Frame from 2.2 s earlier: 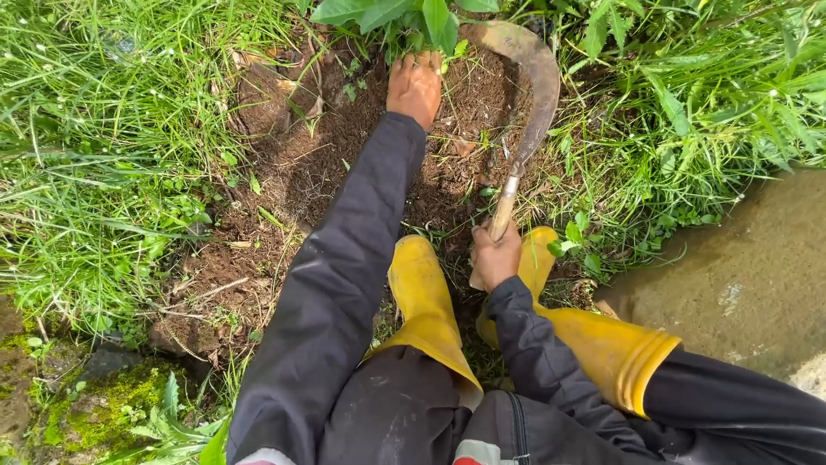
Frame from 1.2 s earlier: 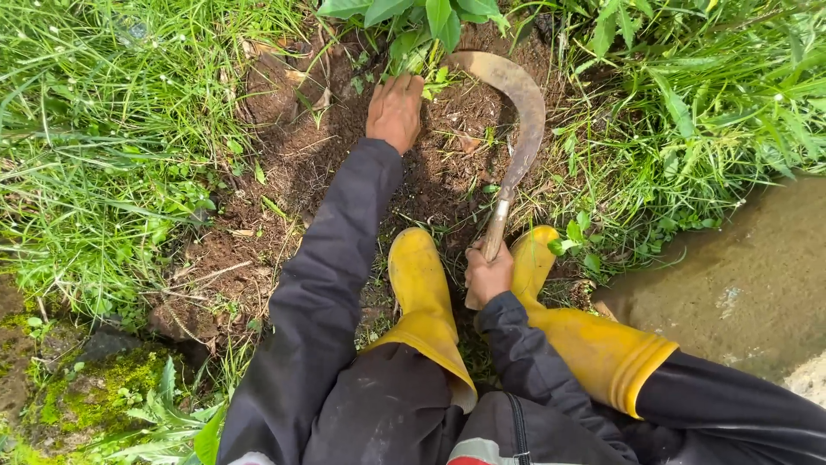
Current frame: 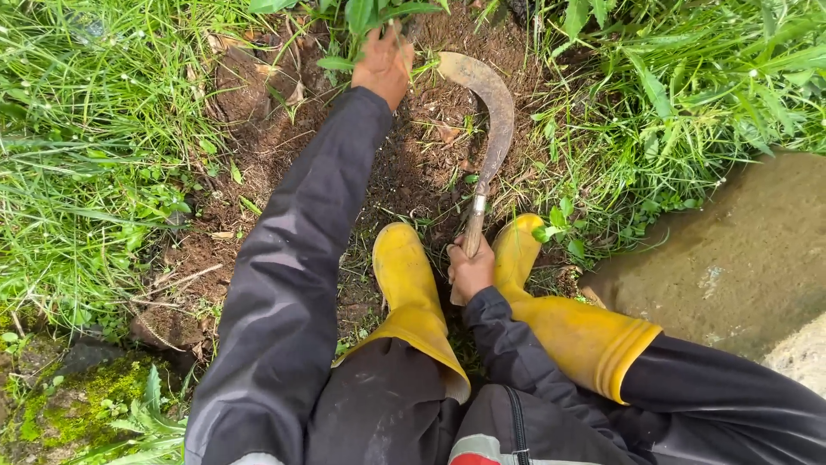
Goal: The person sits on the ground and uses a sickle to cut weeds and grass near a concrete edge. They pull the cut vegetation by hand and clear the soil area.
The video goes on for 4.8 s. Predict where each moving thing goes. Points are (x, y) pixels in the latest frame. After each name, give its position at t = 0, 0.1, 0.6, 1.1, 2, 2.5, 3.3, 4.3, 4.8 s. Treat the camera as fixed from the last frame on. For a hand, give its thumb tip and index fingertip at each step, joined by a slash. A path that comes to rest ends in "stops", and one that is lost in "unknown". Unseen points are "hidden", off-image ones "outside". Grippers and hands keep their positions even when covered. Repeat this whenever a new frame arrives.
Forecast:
curved sickle with wooden handle: (490, 165) (494, 164) (480, 166) (499, 167) (501, 163) (481, 169) (472, 167) (490, 164) (522, 160)
bunch of leafy green weeds: (364, 26) (361, 32) (342, 56) (283, 96) (309, 97) (279, 104) (274, 64) (289, 67) (290, 70)
left hand: (366, 65)/(412, 47) (372, 76)/(403, 53) (368, 101)/(372, 97) (342, 142)/(337, 133) (381, 144)/(387, 108) (360, 121)/(383, 94) (351, 81)/(376, 38) (422, 32)/(387, 12) (410, 31)/(381, 17)

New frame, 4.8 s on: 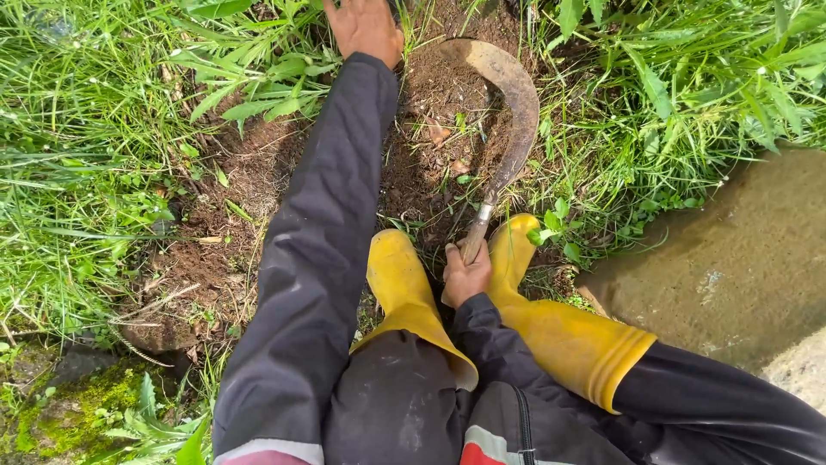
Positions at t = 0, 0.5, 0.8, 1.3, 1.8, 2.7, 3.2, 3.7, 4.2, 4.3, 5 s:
curved sickle with wooden handle: (511, 163) (524, 163) (507, 170) (404, 190) (292, 228) (224, 268) (444, 171) (513, 152) (514, 150) (510, 147) (467, 144)
flat brown stone shard: hidden (431, 64) (421, 86) (354, 136) (246, 219) (162, 292) (176, 284) stops
bunch of leafy green weeds: (265, 67) (279, 110) (279, 110) (279, 110) (279, 110) (279, 110) (279, 110) (279, 110) (269, 84) (267, 79) (277, 94)
left hand: (392, 20)/(360, 6) (424, 90)/(395, 72) (394, 103)/(377, 106) (297, 207)/(304, 182) (182, 322)/(202, 293) (111, 358)/(135, 354) (293, 188)/(301, 175) (430, 103)/(428, 101) unknown
right hand: (450, 245)/(459, 250) (453, 247)/(463, 252) (441, 260)/(451, 266) (389, 286)/(401, 279) (343, 306)/(354, 299) (295, 327)/(314, 315) (416, 273)/(429, 274) (452, 246)/(463, 252) (457, 240)/(467, 247) (454, 239)/(465, 243) (435, 236)/(445, 235)

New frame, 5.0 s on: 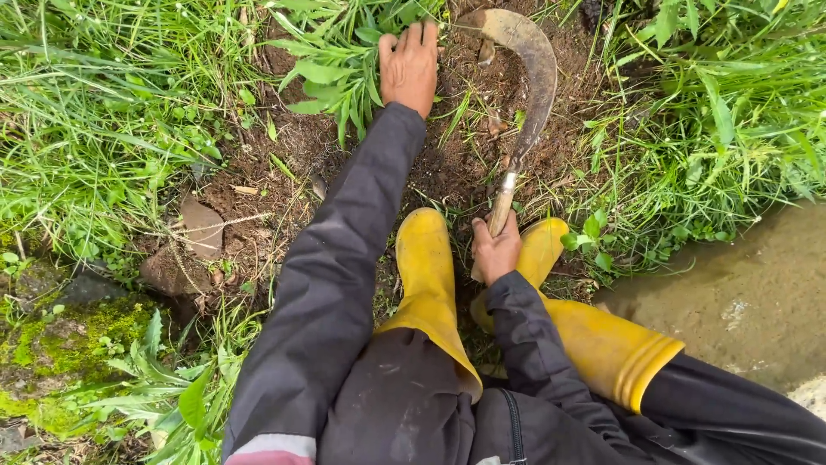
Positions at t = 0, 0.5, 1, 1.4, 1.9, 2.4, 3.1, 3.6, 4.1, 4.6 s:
curved sickle with wooden handle: (528, 134) (518, 114) (605, 112) (504, 107) (588, 107) (507, 121) (507, 118) (503, 106) (501, 108) (610, 108)
bunch of leafy green weeds: (346, 58) (352, 63) (352, 63) (349, 63) (355, 62) (363, 63) (365, 72) (365, 66) (364, 66) (359, 62)
left hand: (419, 54)/(427, 28) (405, 75)/(416, 53) (396, 85)/(414, 53) (396, 93)/(415, 52) (393, 92)/(413, 46) (392, 98)/(415, 50) (396, 103)/(417, 60) (406, 102)/(420, 64) (409, 102)/(420, 64) (402, 100)/(418, 63)
right hand: (478, 219)/(487, 220) (478, 204)/(487, 199) (506, 187)/(518, 190) (473, 203)/(481, 203) (504, 189)/(512, 191) (473, 208)/(480, 208) (467, 208)/(473, 204) (460, 204)/(471, 204) (478, 205)/(492, 195) (504, 190)/(513, 187)

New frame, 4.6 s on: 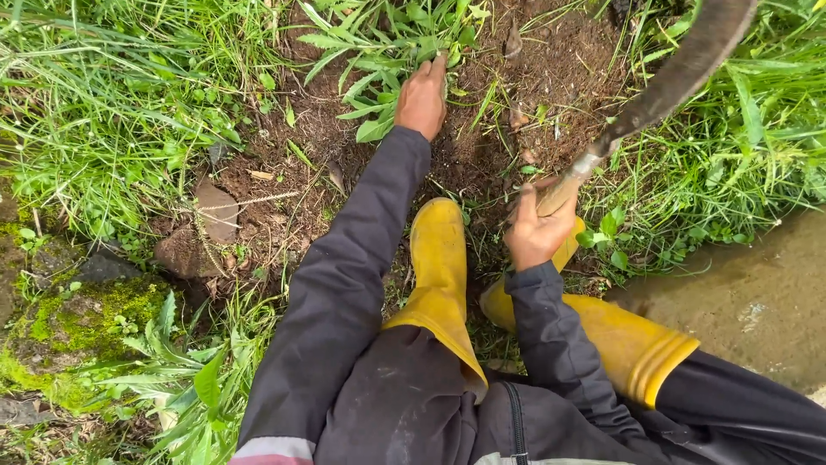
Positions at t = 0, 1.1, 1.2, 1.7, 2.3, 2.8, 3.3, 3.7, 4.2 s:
curved sickle with wooden handle: (643, 110) (519, 120) (533, 112) (653, 120) (527, 101) (587, 140) (598, 133) (514, 116) (590, 133)
left hand: (426, 95)/(444, 58) (424, 96)/(439, 63) (427, 100)/(434, 75) (424, 99)/(435, 72) (415, 116)/(436, 76) (414, 122)/(437, 73) (420, 119)/(437, 82) stops
right hand: (528, 188)/(538, 185) (495, 212)/(503, 206) (490, 210)/(494, 204) (530, 191)/(539, 189) (498, 204)/(506, 202) (516, 211)/(522, 209) (519, 205)/(525, 204) (500, 218)/(513, 204) (517, 212)/(523, 205)

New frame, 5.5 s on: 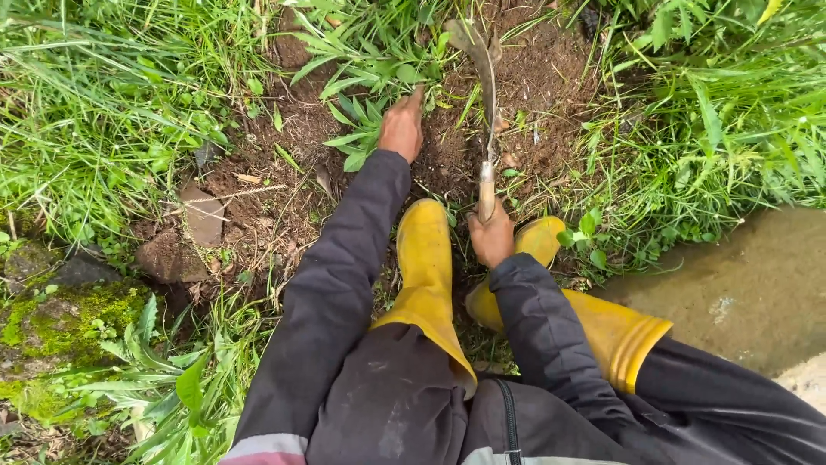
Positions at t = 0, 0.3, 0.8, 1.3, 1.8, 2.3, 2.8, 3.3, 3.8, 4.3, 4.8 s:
curved sickle with wooden handle: (490, 125) (512, 118) (489, 126) (671, 184) (497, 113) (496, 128) (491, 146) (490, 131) (510, 149) (508, 149) (578, 143)
bunch of leafy green weeds: (376, 67) (377, 78) (373, 78) (377, 75) (374, 74) (377, 77) (373, 86) (374, 79) stops
left hand: (414, 118)/(423, 91) (421, 118)/(422, 93) (421, 121)/(423, 97) (416, 121)/(422, 97) (415, 126)/(421, 99) (415, 123)/(421, 96) (412, 119)/(419, 97) (410, 122)/(420, 97) (410, 125)/(418, 98) (412, 114)/(417, 97) (465, 108)/(494, 60)
right hand: (474, 219)/(479, 215) (488, 213)/(501, 200) (478, 225)/(486, 217) (521, 200)/(528, 195) (485, 220)/(495, 210) (480, 226)/(497, 210) (482, 234)/(491, 223) (480, 232)/(488, 225) (483, 244)/(492, 240) (486, 242)/(488, 238) (498, 229)/(506, 227)

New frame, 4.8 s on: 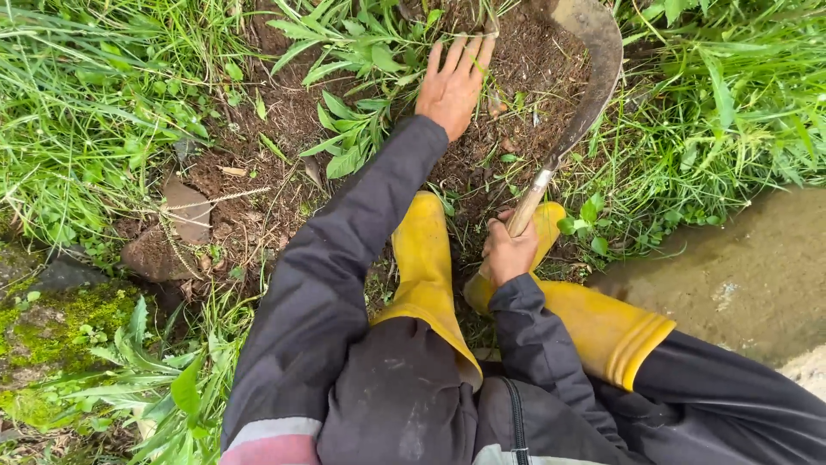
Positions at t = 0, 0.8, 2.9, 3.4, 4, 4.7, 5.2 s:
curved sickle with wooden handle: (577, 127) (580, 134) (478, 122) (480, 128) (508, 134) (504, 139) (526, 126)
bunch of leafy green weeds: (359, 58) (350, 44) (360, 57) (357, 53) (350, 60) (338, 40) (336, 37)
left hand: (456, 89)/(486, 36) (404, 52)/(403, 30) (392, 42)/(404, 40) (398, 59)/(404, 34) (448, 120)/(418, 57) (371, 92)/(380, 89) (373, 85)/(379, 84)
right hand: (493, 220)/(502, 218) (485, 225)/(493, 223) (452, 222)/(460, 218) (448, 222)/(453, 224) (459, 234)/(472, 236) (465, 237)/(475, 235) (468, 224)/(475, 223)

